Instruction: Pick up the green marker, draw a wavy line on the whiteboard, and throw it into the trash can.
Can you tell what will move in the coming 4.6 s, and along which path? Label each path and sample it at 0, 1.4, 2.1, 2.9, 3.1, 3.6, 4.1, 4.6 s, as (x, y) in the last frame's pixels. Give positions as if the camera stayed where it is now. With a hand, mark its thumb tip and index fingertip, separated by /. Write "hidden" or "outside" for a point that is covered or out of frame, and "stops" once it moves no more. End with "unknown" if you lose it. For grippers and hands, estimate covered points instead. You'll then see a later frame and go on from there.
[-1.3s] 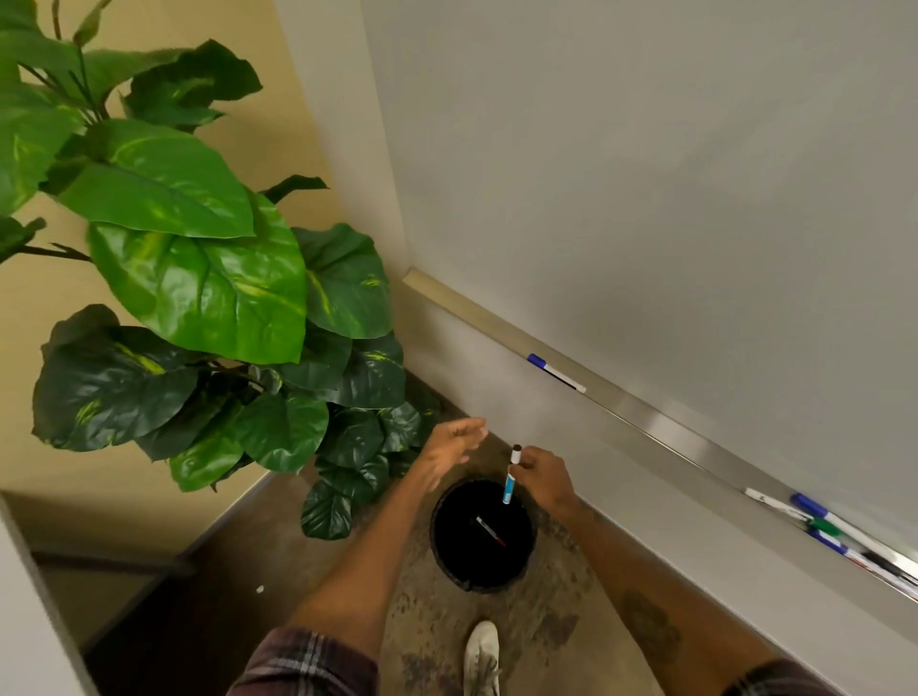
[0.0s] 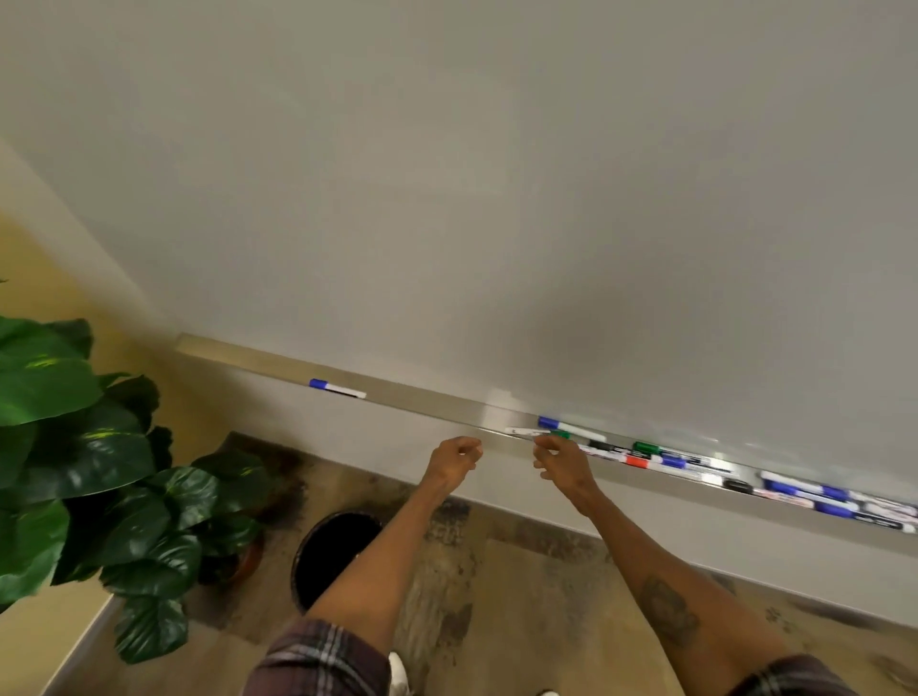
green-capped white marker: (534, 433) (534, 433) (556, 402) (589, 376) (595, 361) (602, 324) (625, 250) outside
left hand: (478, 449)/(478, 444) (512, 443)/(505, 426) (535, 428)/(537, 415) (592, 350)/(590, 345) (597, 337)/(603, 335) (592, 295)/(618, 298) (586, 156)/(600, 161) outside
right hand: (539, 449)/(534, 444) (561, 438)/(562, 431) (570, 391)/(580, 382) (581, 376)/(581, 366) (588, 363)/(589, 356) (600, 322)/(604, 323) (630, 242)/(639, 211) outside

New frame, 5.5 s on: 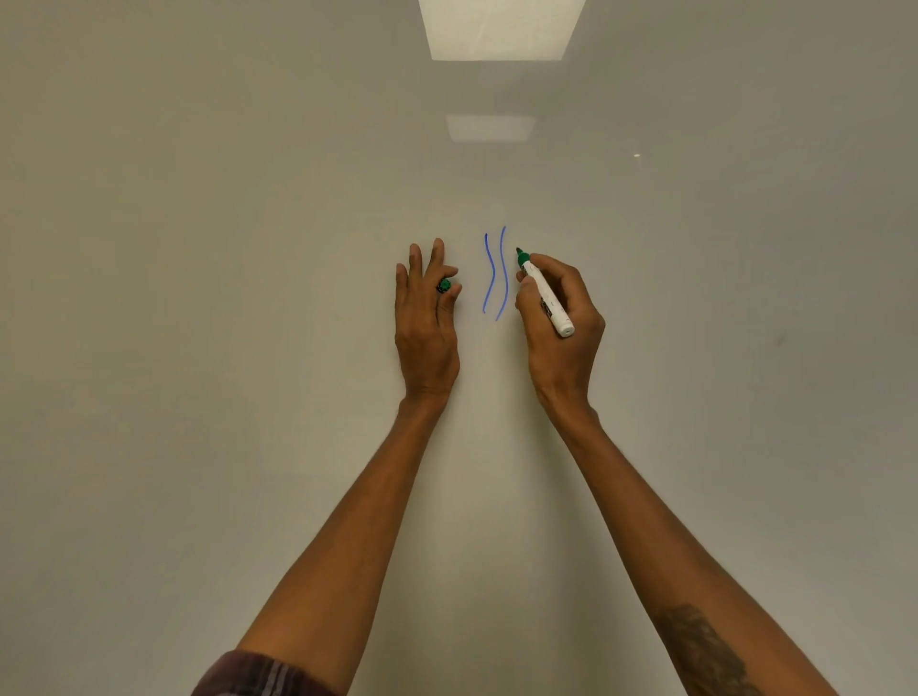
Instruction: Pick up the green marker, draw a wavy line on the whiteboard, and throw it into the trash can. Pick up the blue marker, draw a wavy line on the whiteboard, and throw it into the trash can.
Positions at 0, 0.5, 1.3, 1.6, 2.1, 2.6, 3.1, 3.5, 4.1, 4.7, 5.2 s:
green-capped white marker: (545, 293) (539, 341) (548, 376) (525, 395) (447, 458) (377, 500) (277, 589) outside outside outside hidden
left hand: (450, 285)/(434, 252) (451, 288)/(431, 254) (452, 297)/(453, 280) (427, 344)/(419, 326) (372, 420)/(375, 408) (319, 473)/(330, 463) (228, 569)/(245, 556) outside outside outside outside
right hand: (530, 281)/(537, 263) (524, 330)/(527, 313) (533, 363)/(532, 346) (514, 391)/(499, 374) (445, 445)/(429, 434) (372, 495)/(368, 482) (271, 587)/(270, 573) outside outside outside outside

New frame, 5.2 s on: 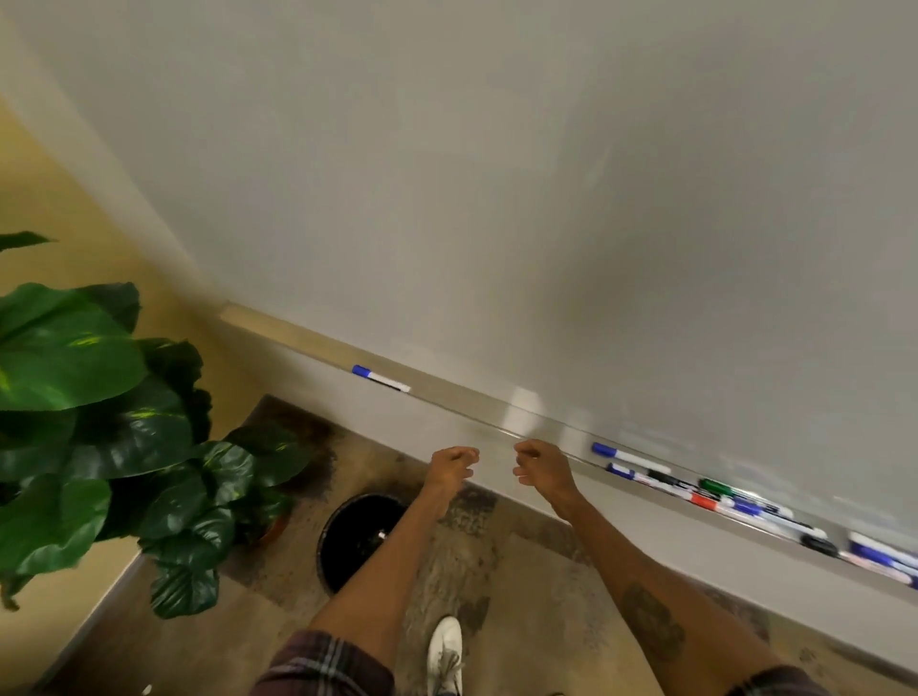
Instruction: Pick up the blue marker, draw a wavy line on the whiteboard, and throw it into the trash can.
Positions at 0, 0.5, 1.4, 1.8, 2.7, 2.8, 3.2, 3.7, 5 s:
blue-capped white marker: (630, 458) (630, 458) (630, 454) (613, 436) (661, 402) (669, 396) (700, 365) (829, 236) outside
left hand: (478, 456)/(483, 457) (592, 455)/(591, 447) (601, 439)/(605, 442) (589, 423)/(588, 413) (661, 390)/(679, 387) (672, 381)/(689, 380) (706, 344)/(726, 343) (818, 146)/(835, 140) outside
right hand: (529, 453)/(522, 450) (676, 479)/(673, 474) (667, 472)/(663, 467) (660, 457)/(658, 459) (667, 406)/(663, 392) (676, 399)/(675, 385) (710, 371)/(710, 363) (881, 244)/outside unknown

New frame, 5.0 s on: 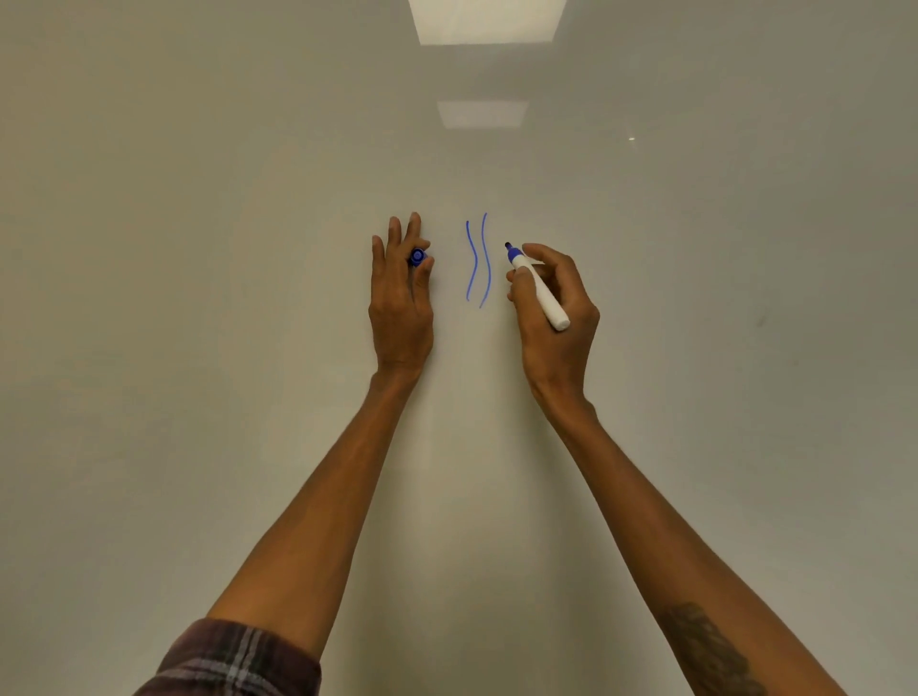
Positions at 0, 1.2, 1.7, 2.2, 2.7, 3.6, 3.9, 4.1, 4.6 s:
blue-capped white marker: (538, 287) (539, 324) (512, 405) (462, 455) (431, 475) (341, 565) (295, 610) (258, 660) outside
left hand: (424, 260)/(412, 232) (426, 265)/(420, 242) (408, 360)/(408, 346) (380, 434)/(380, 421) (366, 468)/(374, 457) (253, 581)/(259, 569) (189, 632)/(196, 617) outside/(146, 676) outside
right hand: (521, 276)/(524, 257) (521, 325)/(524, 304) (500, 406)/(490, 393) (453, 463)/(441, 453) (423, 490)/(422, 479) (301, 597)/(301, 587) (238, 646)/(240, 636) outside/(197, 694) outside

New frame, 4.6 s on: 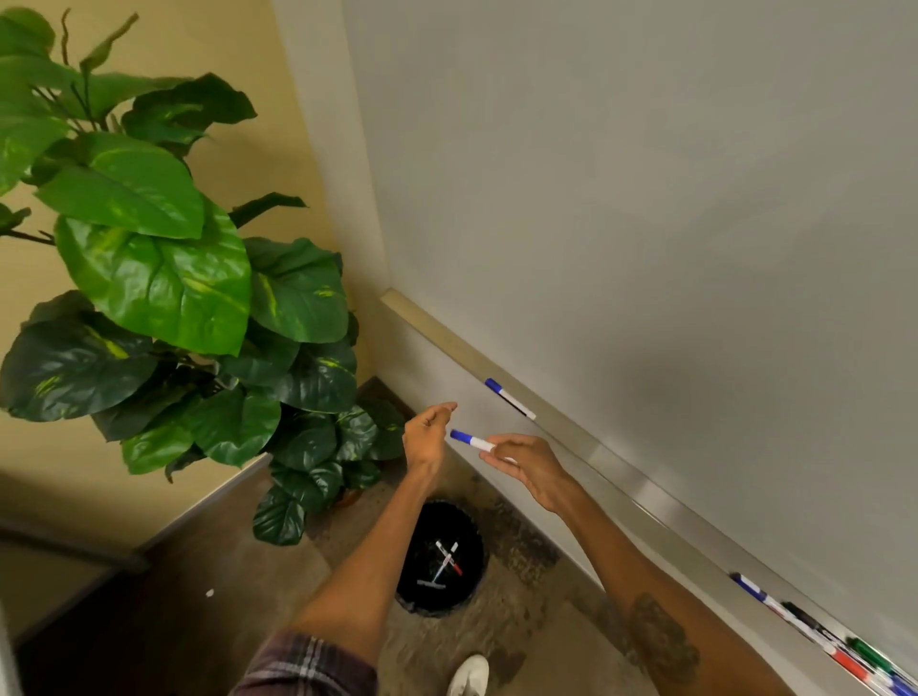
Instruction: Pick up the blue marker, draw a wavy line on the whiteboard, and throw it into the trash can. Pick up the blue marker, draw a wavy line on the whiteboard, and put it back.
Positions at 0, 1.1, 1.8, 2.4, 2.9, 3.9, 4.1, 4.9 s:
blue-capped white marker: (483, 445) (426, 575) (426, 575) (426, 575) (426, 575) hidden hidden hidden
blue marker with red printed label: (775, 604) (775, 604) (775, 604) (775, 604) (775, 604) (801, 586) (835, 590) outside
left hand: (447, 418)/(457, 413) (468, 471)/(477, 472) (686, 537)/(686, 539) (755, 595)/(743, 577) (751, 596)/(735, 575) (775, 554)/(777, 537) (822, 566)/(823, 543) outside
right hand: (491, 457)/(486, 449) (491, 481)/(491, 478) (728, 559)/(721, 552) (829, 667)/(830, 655) (814, 665)/(827, 657) (857, 632)/(852, 633) (855, 595)/(841, 596) outside

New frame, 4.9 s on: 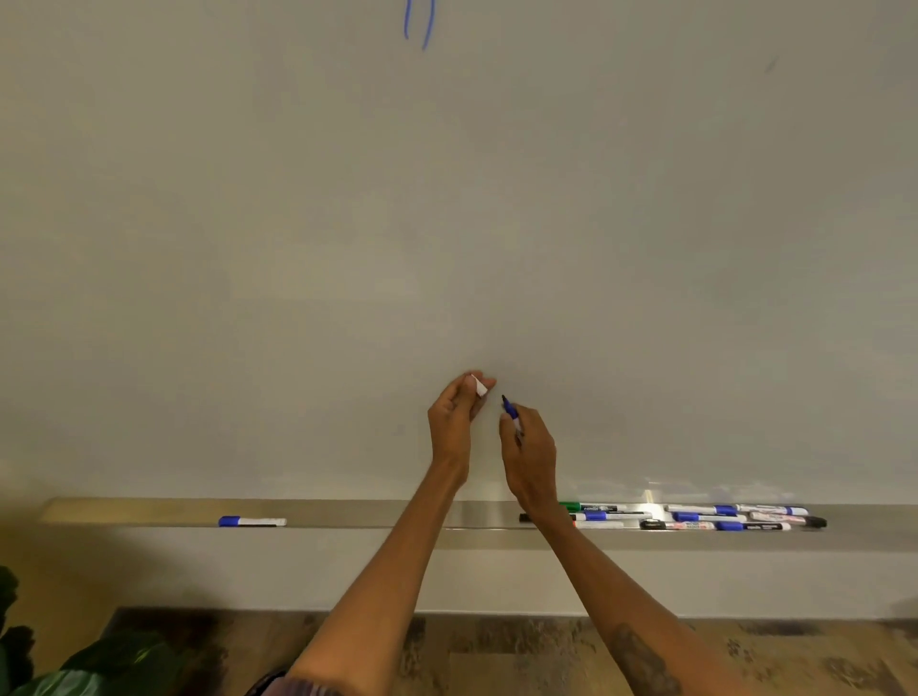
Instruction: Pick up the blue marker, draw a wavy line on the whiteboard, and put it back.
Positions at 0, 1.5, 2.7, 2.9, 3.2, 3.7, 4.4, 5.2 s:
blue marker with red printed label: (516, 423) (520, 48) (493, 28) outside (485, 119) (459, 199) (416, 265) (376, 309)
left hand: (471, 385)/(480, 378) outside outside outside (364, 3)/outside (331, 127)/(319, 103) (328, 234)/(332, 223) (316, 287)/(321, 276)
right hand: (506, 417)/(503, 416) (502, 15)/outside outside outside (470, 103)/(472, 76) (449, 193)/(436, 177) (408, 260)/(400, 246) (367, 308)/(364, 298)

